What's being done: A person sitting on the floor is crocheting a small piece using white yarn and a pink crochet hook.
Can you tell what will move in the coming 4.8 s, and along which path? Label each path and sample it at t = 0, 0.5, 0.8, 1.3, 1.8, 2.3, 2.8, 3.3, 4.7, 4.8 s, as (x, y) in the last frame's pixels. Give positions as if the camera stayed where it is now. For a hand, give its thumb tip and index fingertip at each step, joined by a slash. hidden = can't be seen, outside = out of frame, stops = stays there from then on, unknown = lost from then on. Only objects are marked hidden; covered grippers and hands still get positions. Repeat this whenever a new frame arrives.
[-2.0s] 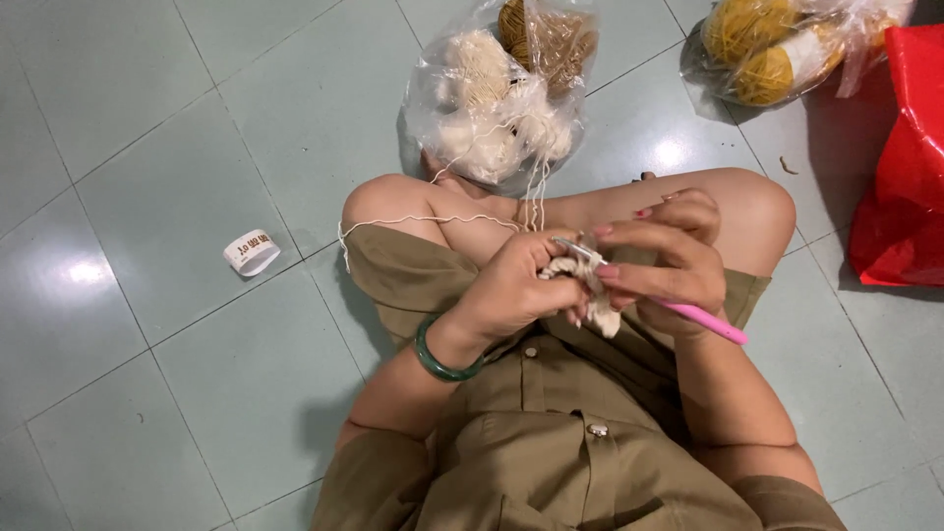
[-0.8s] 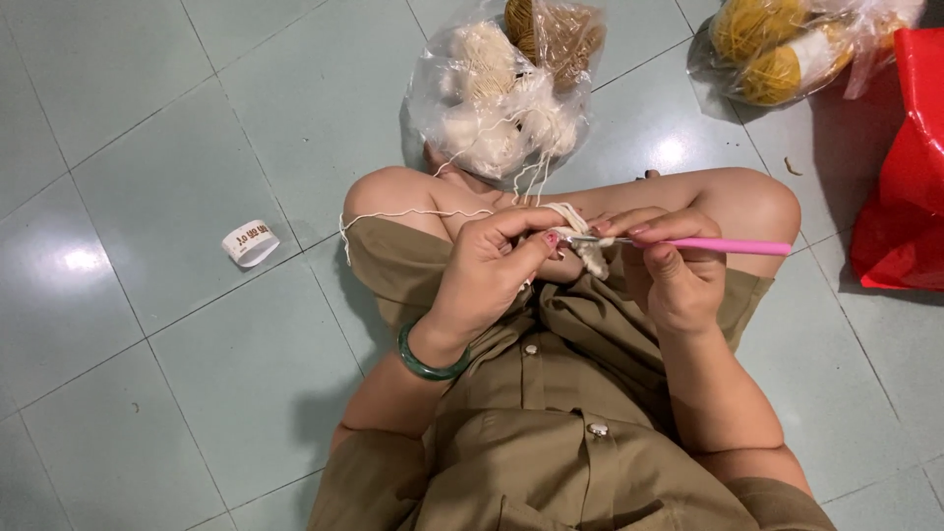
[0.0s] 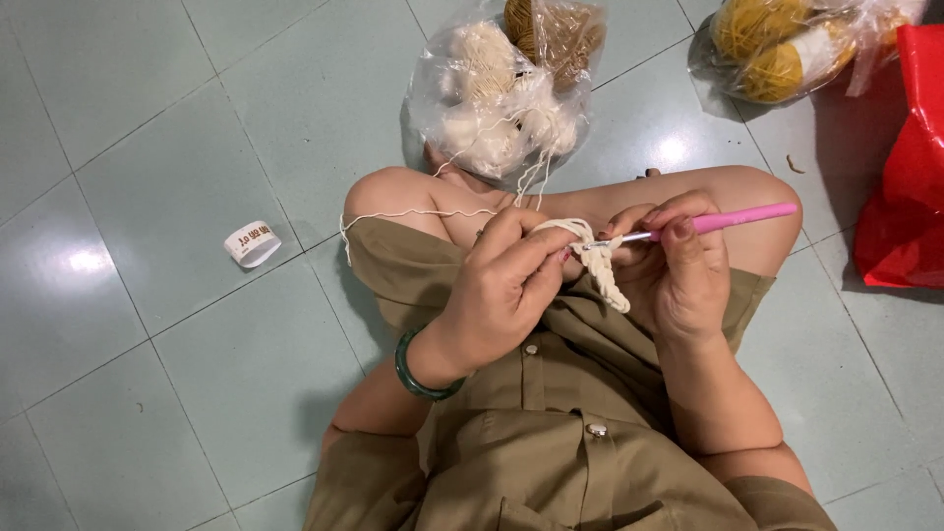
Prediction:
pink crochet hook: (690, 226) (699, 250) (684, 241) (675, 247) (683, 241) (680, 227) (691, 233) (695, 243) (627, 210) (617, 208)
left hand: (565, 248)/(584, 234) (564, 249)/(590, 231) (559, 243)/(583, 212) (564, 252)/(577, 221) (558, 247)/(575, 220) (562, 246)/(581, 229) (561, 258)/(580, 241) (558, 253)/(578, 235) (575, 239)/(593, 229) (571, 236)/(592, 228)
right hand: (687, 223)/(662, 221) (694, 255)/(665, 243) (707, 255)/(667, 238) (676, 251)/(647, 236) (675, 233)/(649, 233) (681, 223)/(655, 222) (686, 228)/(660, 226) (700, 242)/(664, 236) (635, 197)/(609, 214) (628, 194)/(607, 216)

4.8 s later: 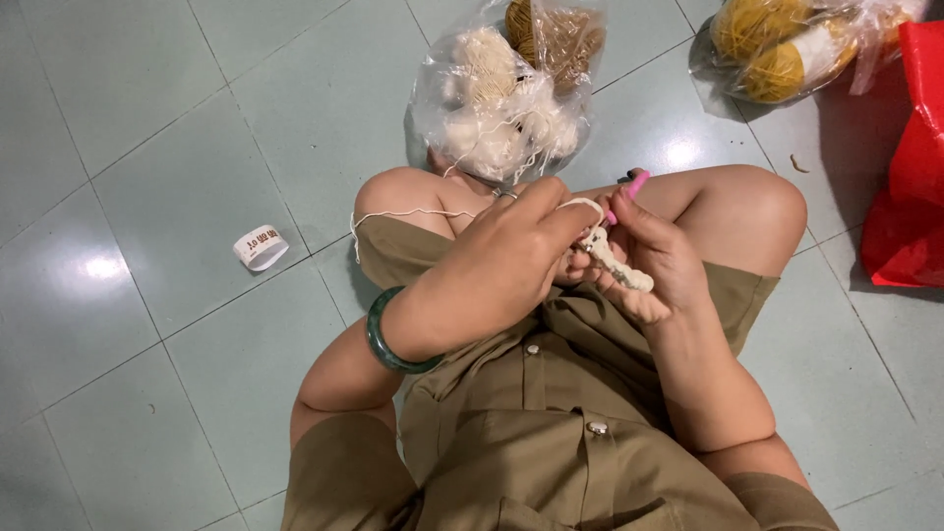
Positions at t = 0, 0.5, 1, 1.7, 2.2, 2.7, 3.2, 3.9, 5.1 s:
pink crochet hook: (618, 208) (608, 214) (605, 220) (691, 214) (683, 226) (654, 292) (648, 298) (713, 248) (683, 288)
white crocheted piece: (609, 260) (626, 233) (623, 250) (569, 259) (555, 262) (584, 220) (615, 232) (601, 220) (594, 268)
left hand: (569, 233)/(590, 226) (572, 223)/(594, 217) (570, 225)/(566, 227) (541, 257)/(562, 240) (542, 260)/(570, 229) (574, 211)/(588, 185) (608, 239)/(587, 181) (583, 232)/(586, 182) (588, 256)/(594, 226)
right hand: (629, 194)/(608, 215) (652, 182)/(619, 211) (639, 197)/(601, 214) (654, 230)/(625, 236) (619, 259)/(612, 246) (594, 285)/(591, 238) (599, 286)/(624, 260) (698, 270)/(667, 230) (650, 305)/(621, 264)

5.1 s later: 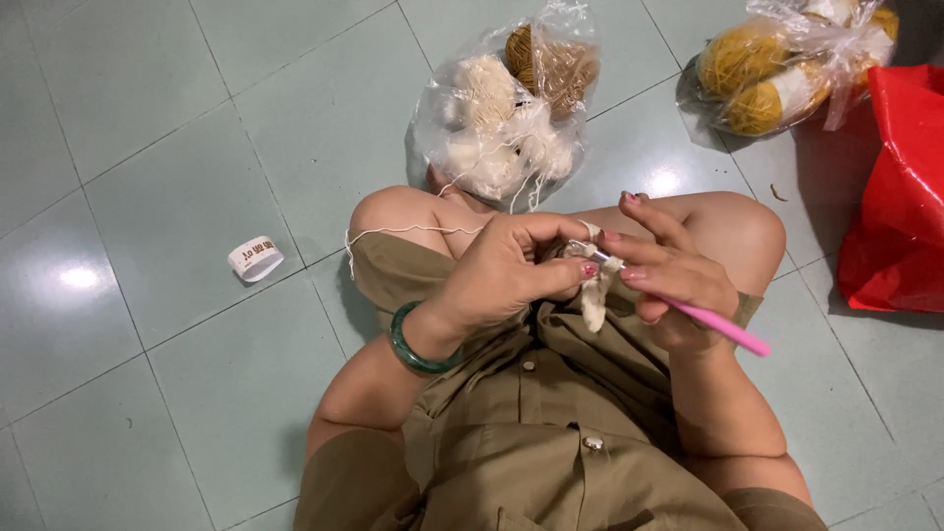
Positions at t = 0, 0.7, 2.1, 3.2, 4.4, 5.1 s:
pink crochet hook: (679, 302) (677, 265) (675, 277) (674, 287) (692, 260) (661, 239)
white crocheted piece: (594, 282) (625, 282) (618, 277) (604, 276) (571, 273) (585, 278)
left hand: (589, 270)/(595, 243) (592, 266)/(605, 257) (590, 259)/(599, 229) (606, 266)/(574, 187) (572, 260)/(558, 189) (595, 289)/(604, 229)
right hand: (647, 318)/(619, 279) (679, 284)/(633, 256) (673, 295)/(643, 259) (662, 305)/(646, 273) (693, 269)/(650, 259) (691, 231)/(656, 237)

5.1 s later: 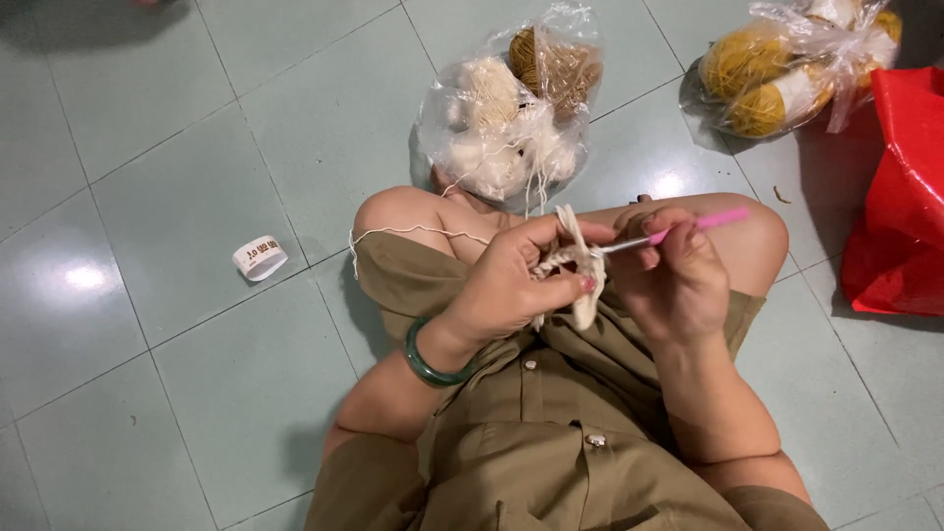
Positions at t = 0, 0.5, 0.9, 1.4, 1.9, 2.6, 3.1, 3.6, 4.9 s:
pink crochet hook: (661, 236) (657, 266) (665, 227) (672, 227) (678, 232) (702, 247) (709, 264) stops
white crocheted piece: (586, 276) (586, 290) (588, 243) (594, 253) (581, 262) (590, 282) (586, 286) stops
left hand: (595, 287)/(604, 227) (594, 304)/(594, 265) (593, 266)/(595, 213) (570, 248)/(580, 219) (558, 241)/(564, 241) (558, 255)/(570, 255) (561, 261)/(573, 262) (553, 256)/(578, 248) (565, 253)/(588, 245)
right hand: (691, 228)/(656, 234) (641, 281)/(612, 258) (662, 236)/(636, 221) (674, 232)/(638, 223) (677, 229)/(649, 225) (694, 243)/(665, 239) (683, 257)/(657, 255) (678, 262)/(660, 254) (670, 257)/(644, 249)

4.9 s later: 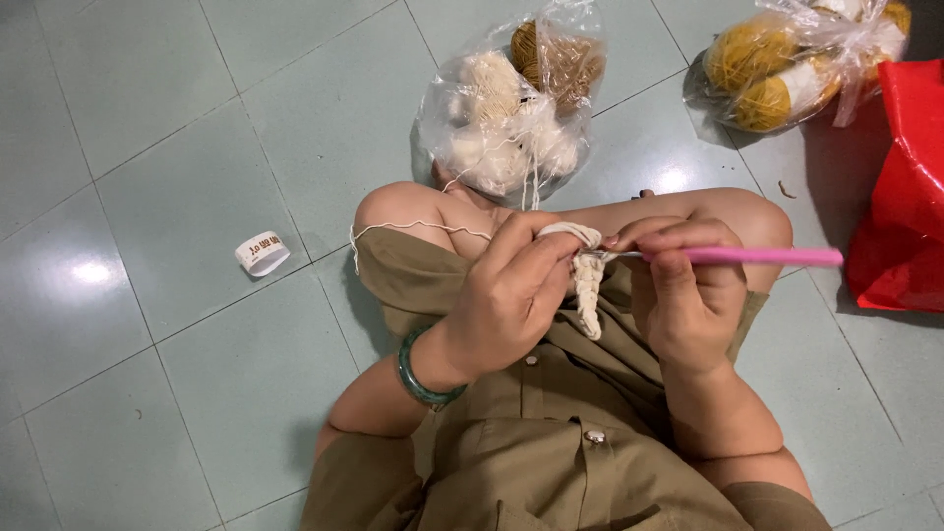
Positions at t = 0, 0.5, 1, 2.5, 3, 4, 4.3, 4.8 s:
pink crochet hook: (714, 255) (622, 212) (662, 207) (693, 276) (701, 240) (701, 228) (697, 232) (665, 309)
white crocheted piece: (587, 286) (629, 270) (593, 264) (602, 246) (582, 236) (581, 232) (590, 241) (580, 286)
left hand: (568, 248)/(591, 240) (586, 232)/(597, 218) (574, 230)/(587, 213) (597, 255)/(605, 200) (574, 239)/(583, 189) (569, 236)/(586, 206) (595, 263)/(601, 220) (588, 279)/(589, 256)
right hand: (674, 253)/(648, 245) (633, 202)/(613, 218) (648, 208)/(625, 209) (668, 291)/(641, 258) (694, 255)/(655, 237) (698, 233)/(665, 224) (693, 240)/(664, 222) (613, 308)/(616, 290)

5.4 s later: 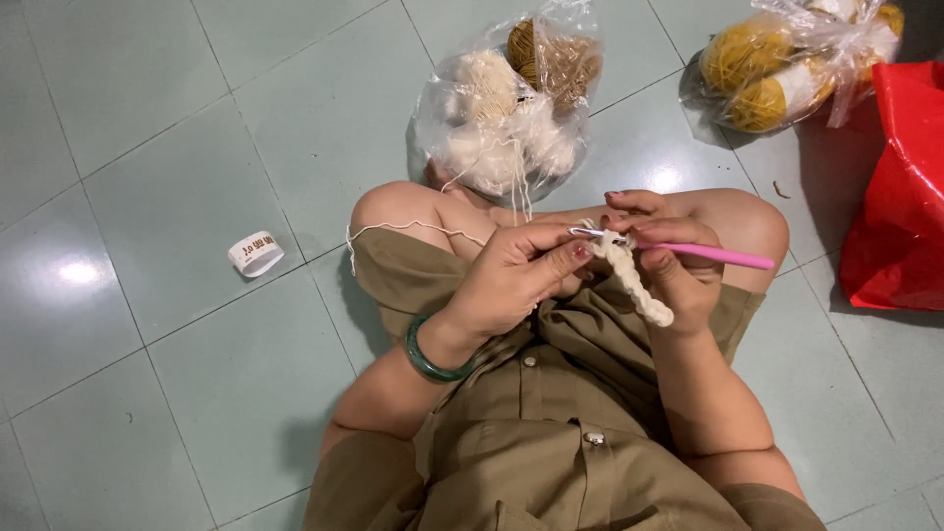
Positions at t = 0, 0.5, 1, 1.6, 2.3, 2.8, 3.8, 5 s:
pink crochet hook: (673, 246) (679, 273) (671, 282) (648, 317) (677, 288) (684, 278) (697, 257) (677, 248)
white crocheted piece: (621, 267) (616, 275) (597, 280) (616, 258) (611, 295) (606, 292) (585, 272) (602, 286)
left hand: (583, 249)/(597, 241) (591, 271)/(598, 237) (575, 246)/(590, 221) (612, 269)/(616, 250) (593, 269)/(592, 244) (577, 274)/(589, 234) (601, 285)/(593, 224) (602, 290)/(596, 267)
right hand: (655, 257)/(635, 234) (656, 283)/(638, 264) (644, 288)/(633, 267) (605, 297)/(620, 288) (665, 303)/(644, 280) (674, 297)/(651, 273) (687, 267)/(657, 257) (657, 260)/(631, 248)

